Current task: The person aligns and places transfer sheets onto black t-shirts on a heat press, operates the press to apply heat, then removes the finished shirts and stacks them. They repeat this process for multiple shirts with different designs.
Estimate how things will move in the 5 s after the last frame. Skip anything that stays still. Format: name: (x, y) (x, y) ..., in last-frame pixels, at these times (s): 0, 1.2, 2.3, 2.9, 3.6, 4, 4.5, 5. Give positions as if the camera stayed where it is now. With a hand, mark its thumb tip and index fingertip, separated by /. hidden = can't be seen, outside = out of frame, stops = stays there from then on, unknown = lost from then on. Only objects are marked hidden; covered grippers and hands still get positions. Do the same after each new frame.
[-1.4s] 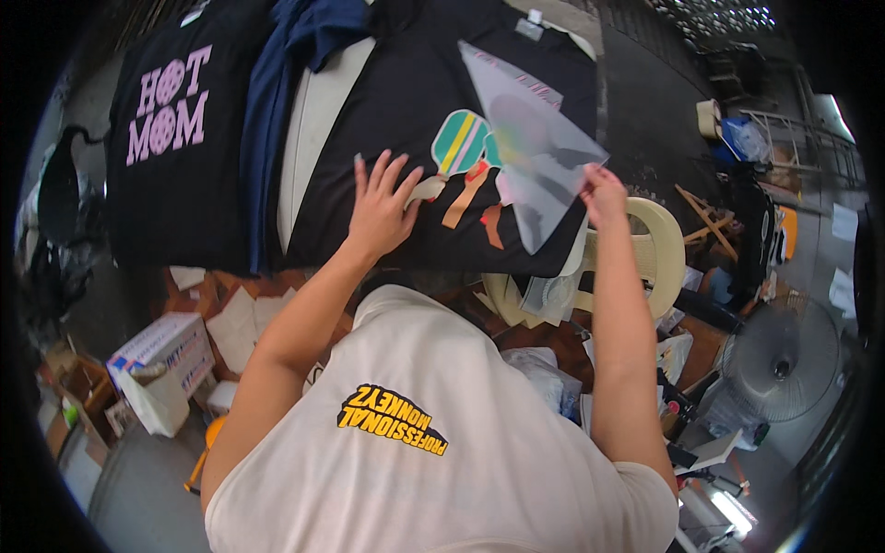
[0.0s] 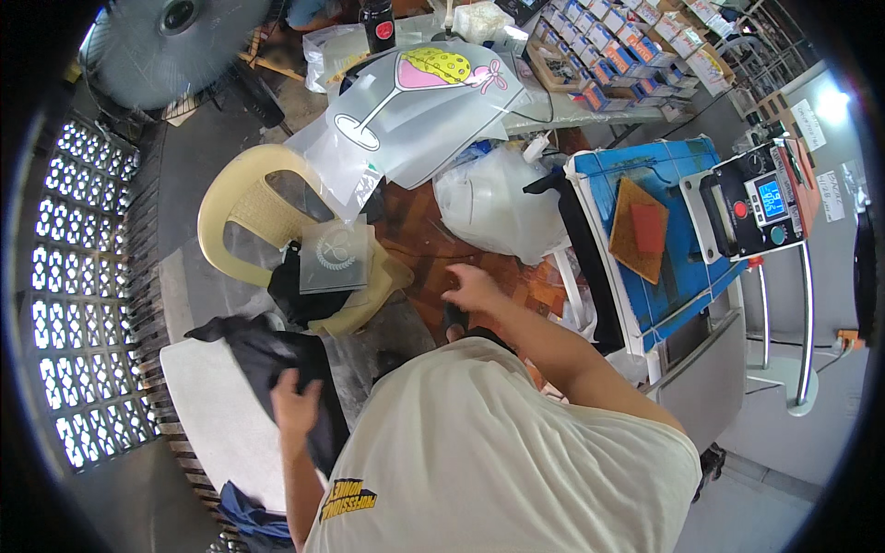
black 'Paddles Up!' t-shirt: (288, 373) (605, 438) (649, 378) (649, 389) (662, 398) (666, 395) (664, 356) (664, 356)
sliding heat press head with blue plate: (684, 228) (684, 228) (684, 228) (684, 228) (684, 228) (684, 228) (715, 215) (720, 308)
left hand: (314, 383)/(301, 379) (631, 370)/(648, 366) (749, 284)/(749, 271) (615, 353)/(611, 358) (608, 422)/(626, 417) (635, 420)/(655, 414) (713, 226)/(695, 179) (707, 383)/(737, 352)
right hand: (446, 296)/(446, 264) (651, 530)/(658, 519) (753, 406)/(754, 408) (625, 504)/(621, 499) (613, 466)/(632, 463) (625, 476)/(642, 479) (619, 498)/(626, 498) (694, 454)/(698, 451)

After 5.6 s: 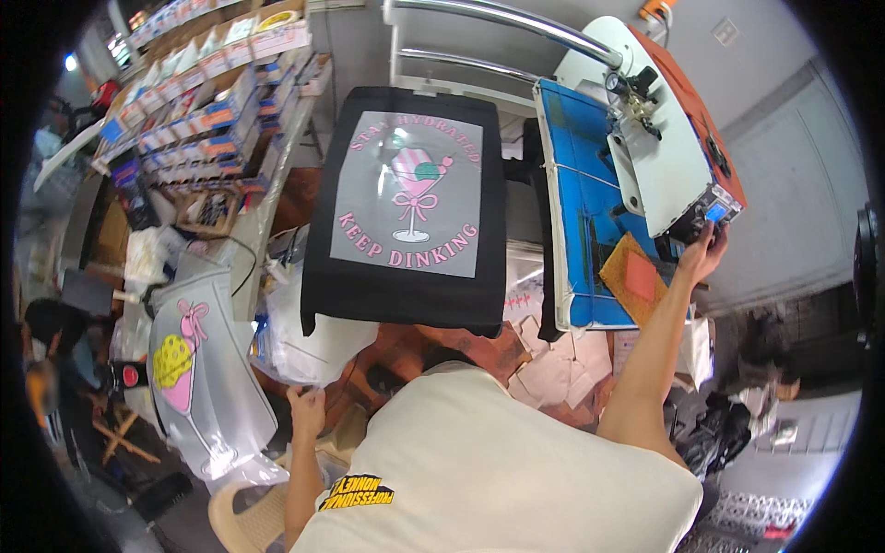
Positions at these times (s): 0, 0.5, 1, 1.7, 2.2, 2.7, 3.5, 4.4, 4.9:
sliding heat press head with blue plate: (629, 187) (643, 203) (635, 195) stops
black 'Keep Dinking' t-shirt: (408, 207) (408, 207) (397, 211) (327, 505) outside outside stops
transfer sheets with pink and yellow cocktail design: (201, 373) (201, 373) (201, 373) (201, 373) (201, 373) (201, 373) (204, 385) (149, 315) (194, 370)
plain black t-shirt: hidden hidden hidden hidden hidden hidden hidden (172, 373) (363, 412)
left hand: (320, 390)/(310, 388) (270, 303)/(291, 298) (257, 313)/(261, 316) outside outside outside (257, 452)/(239, 476) (89, 390)/(94, 376) (189, 445)/(189, 441)
right hand: (710, 222)/(722, 223) (725, 236)/(736, 237) (511, 279)/(524, 274) (126, 72)/(100, 83) outside (366, 522)/(348, 517) (417, 376)/(413, 366) (190, 376)/(195, 374) (358, 352)/(360, 349)

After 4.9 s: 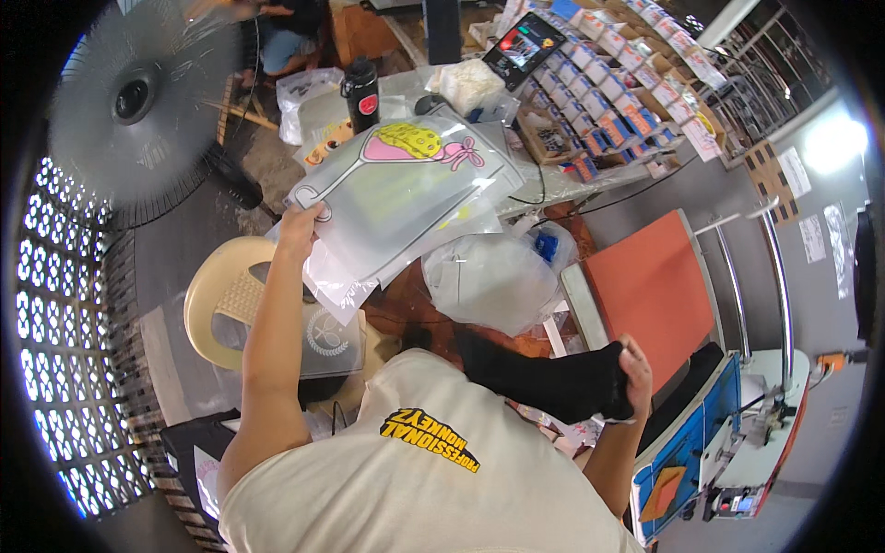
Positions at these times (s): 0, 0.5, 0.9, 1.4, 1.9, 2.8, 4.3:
plain black t-shirt: (553, 380) (556, 449) (560, 434) (594, 395) (616, 375) (660, 355) (622, 317)
left hand: (325, 201)/(323, 198) (554, 442)/(571, 417) (554, 422)/(560, 412) (597, 409)/(606, 395) (611, 326)/(626, 320) (615, 266)/(631, 251) (595, 220)/(583, 228)
right hand: (620, 352)/(614, 351) (569, 437)/(567, 419) (586, 458)/(589, 457) (552, 408)/(569, 386) (608, 403)/(623, 396) (676, 457)/(685, 455) (642, 418)/(631, 410)

